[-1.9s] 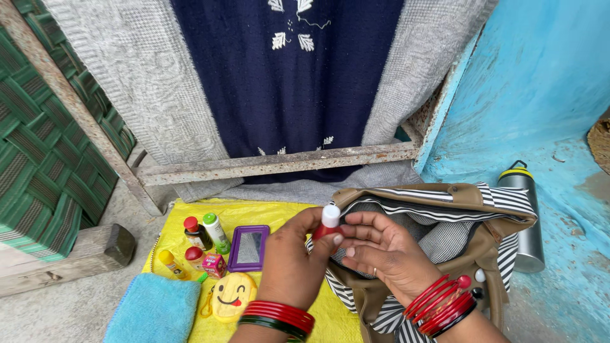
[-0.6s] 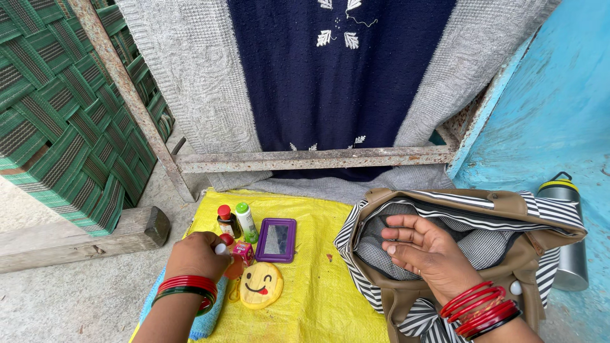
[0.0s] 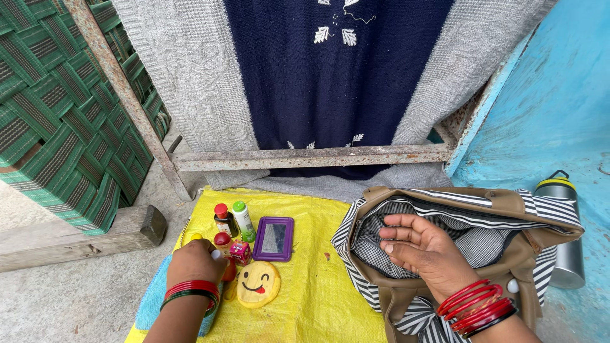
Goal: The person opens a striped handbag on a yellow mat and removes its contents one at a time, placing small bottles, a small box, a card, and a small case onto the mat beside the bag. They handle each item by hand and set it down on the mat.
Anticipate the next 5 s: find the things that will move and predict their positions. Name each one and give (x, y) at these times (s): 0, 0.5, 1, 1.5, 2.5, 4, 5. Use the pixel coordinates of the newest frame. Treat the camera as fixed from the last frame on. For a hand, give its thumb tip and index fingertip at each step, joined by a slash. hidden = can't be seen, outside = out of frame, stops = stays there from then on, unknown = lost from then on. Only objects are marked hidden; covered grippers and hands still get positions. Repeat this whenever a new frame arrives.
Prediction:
left hand: (226, 260)/(213, 254) (228, 254)/(215, 242) (230, 236)/(207, 213) (290, 206)/(267, 171) (382, 281)/(366, 236) (377, 287)/(366, 237) (393, 252)/(385, 212)
right hand: (389, 245)/(386, 222) (389, 244)/(386, 221) (394, 241)/(391, 219) (425, 232)/(425, 209) (422, 272)/(432, 282) (418, 276)/(423, 266) (427, 217)/(412, 222)

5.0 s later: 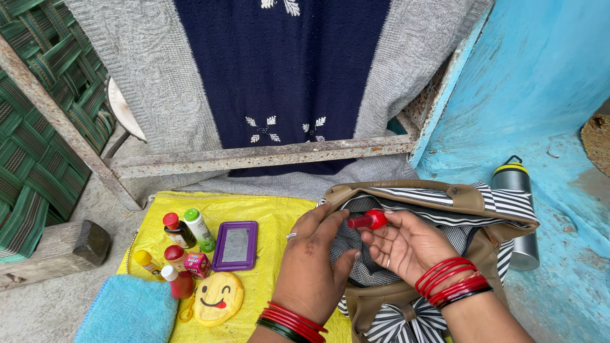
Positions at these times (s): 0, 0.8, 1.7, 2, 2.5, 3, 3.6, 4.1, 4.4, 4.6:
red nail polish bottle: (369, 220) (268, 210) (241, 271) stops
small jar with blue cap: (421, 247) (421, 247) (421, 247) (421, 247) (421, 247) (418, 245) (415, 243) (385, 247) (366, 239) (353, 242)
left hand: (353, 255)/(343, 210) (271, 205)/(265, 192) (240, 264)/(238, 253) (237, 267)/(242, 257) (250, 255)/(244, 231) (337, 260)/(336, 233) (332, 276)/(329, 225) (330, 270)/(328, 220) (342, 262)/(335, 218) (357, 264)/(351, 226)
right hand: (391, 212)/(375, 218) (372, 217)/(351, 222) (390, 212)/(374, 209) (408, 204)/(395, 198) (411, 221)/(405, 225) (419, 239)/(425, 225) (417, 251)/(421, 237) (384, 258)/(389, 244) (374, 242)/(365, 234) (362, 243)/(354, 234)

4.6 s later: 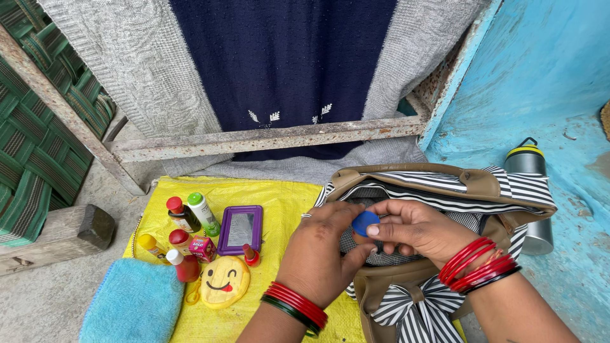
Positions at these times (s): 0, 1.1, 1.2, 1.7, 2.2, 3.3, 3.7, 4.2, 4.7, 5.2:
small jar with blue cap: (365, 226) (264, 229) (266, 233) (266, 242) (261, 243) stops
striped handbag with tan trim and bow: (429, 245) (429, 245) (429, 245) (429, 245) (429, 245) (428, 243) (424, 245) (442, 249) (441, 250) (434, 252)
left hand: (368, 249)/(362, 210) (267, 238)/(261, 214) (269, 243)/(262, 220) (268, 246)/(263, 233) (273, 242)/(264, 215) (339, 248)/(334, 212) (331, 242)/(337, 208) (339, 229)/(348, 197) (340, 236)/(350, 200) (337, 239)/(345, 197)
right hand: (372, 228)/(363, 219) (372, 231)/(362, 217) (372, 230)/(363, 216) (377, 228)/(366, 214) (410, 221)/(404, 211) (415, 236)/(433, 235) (429, 220)/(431, 215) (431, 217)/(432, 216) (441, 224)/(438, 222) (442, 226)/(432, 224)

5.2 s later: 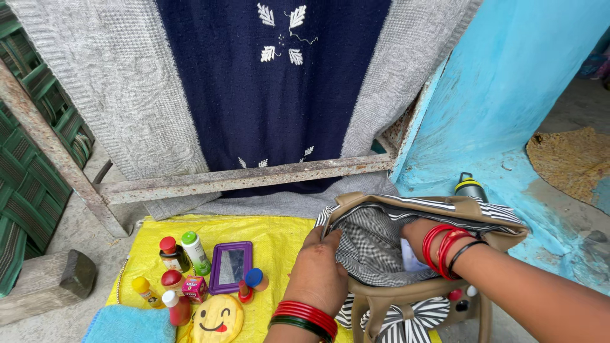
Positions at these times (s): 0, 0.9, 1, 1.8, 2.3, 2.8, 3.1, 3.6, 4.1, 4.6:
white card of colourful bindis: (411, 255) (232, 253) (201, 250) (137, 262) (97, 258) (75, 241) (23, 255) (52, 237) (116, 276) (133, 284)
striped handbag with tan trim and bow: (415, 272) (407, 260) stops
left hand: (334, 264)/(338, 227) (189, 251)/(200, 238) (161, 248)/(174, 234) (141, 224)/(139, 205) (95, 225)/(91, 207) (73, 237)/(77, 224) (38, 252)/(43, 234) (56, 240)/(51, 237) (112, 274)/(110, 275) (128, 292)/(123, 286)
right hand: (419, 249)/(411, 247) (277, 241)/(273, 233) (253, 243)/(251, 237) (187, 258)/(192, 253) (166, 258)/(169, 250) (140, 252)/(142, 249) (144, 260)/(146, 249) (200, 254)/(201, 235) (210, 258)/(223, 231) (214, 266)/(225, 239)

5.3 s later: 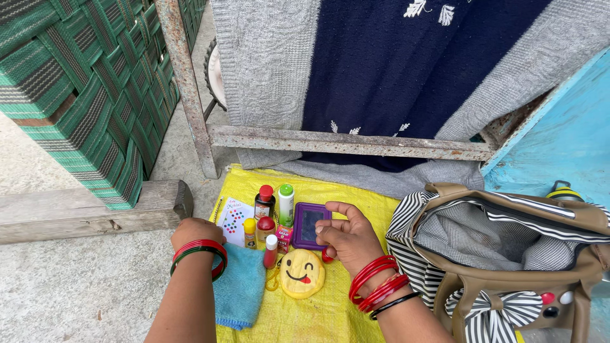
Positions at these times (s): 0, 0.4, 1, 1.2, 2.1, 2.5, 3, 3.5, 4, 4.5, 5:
striped handbag with tan trim and bow: (500, 262) (500, 262) (500, 262) (500, 262) (500, 262) (496, 272) (499, 275) (503, 276) (501, 281) stops
left hand: (223, 239)/(209, 232) (216, 232)/(203, 229) (220, 185)/(209, 173) (242, 174)/(232, 157) (452, 247)/(435, 227) (437, 257)/(416, 230) (435, 269)/(419, 226) (437, 270)/(422, 230) stops
right hand: (320, 232)/(326, 208) (319, 232)/(325, 210) (343, 227)/(346, 205) (362, 228)/(363, 205) (487, 253)/(476, 250) (471, 273)/(472, 276) (466, 275)/(466, 276) (475, 277)/(472, 277) (477, 285)/(472, 283) stops

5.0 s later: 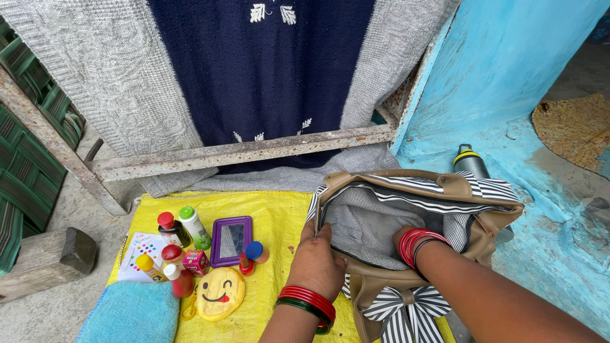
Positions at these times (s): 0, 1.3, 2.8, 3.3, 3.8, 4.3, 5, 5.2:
small flower-shaped metal ornament: hidden (316, 207) (119, 260) (202, 246) (224, 242) (219, 248) (214, 255) (214, 255)
left hand: (340, 260)/(325, 224) (142, 256)/(120, 237) (31, 227)/(37, 214) (38, 223)/(43, 209) (46, 222)/(53, 206) (59, 219)/(65, 204) (71, 216)/(73, 203) (81, 215)/(80, 202)
right hand: (406, 258)/(400, 253) (323, 212)/(306, 184) (119, 281)/(129, 246) (206, 252)/(208, 238) (229, 250)/(231, 236) (225, 259)/(225, 246) (223, 274)/(227, 242) (227, 267)/(230, 233)

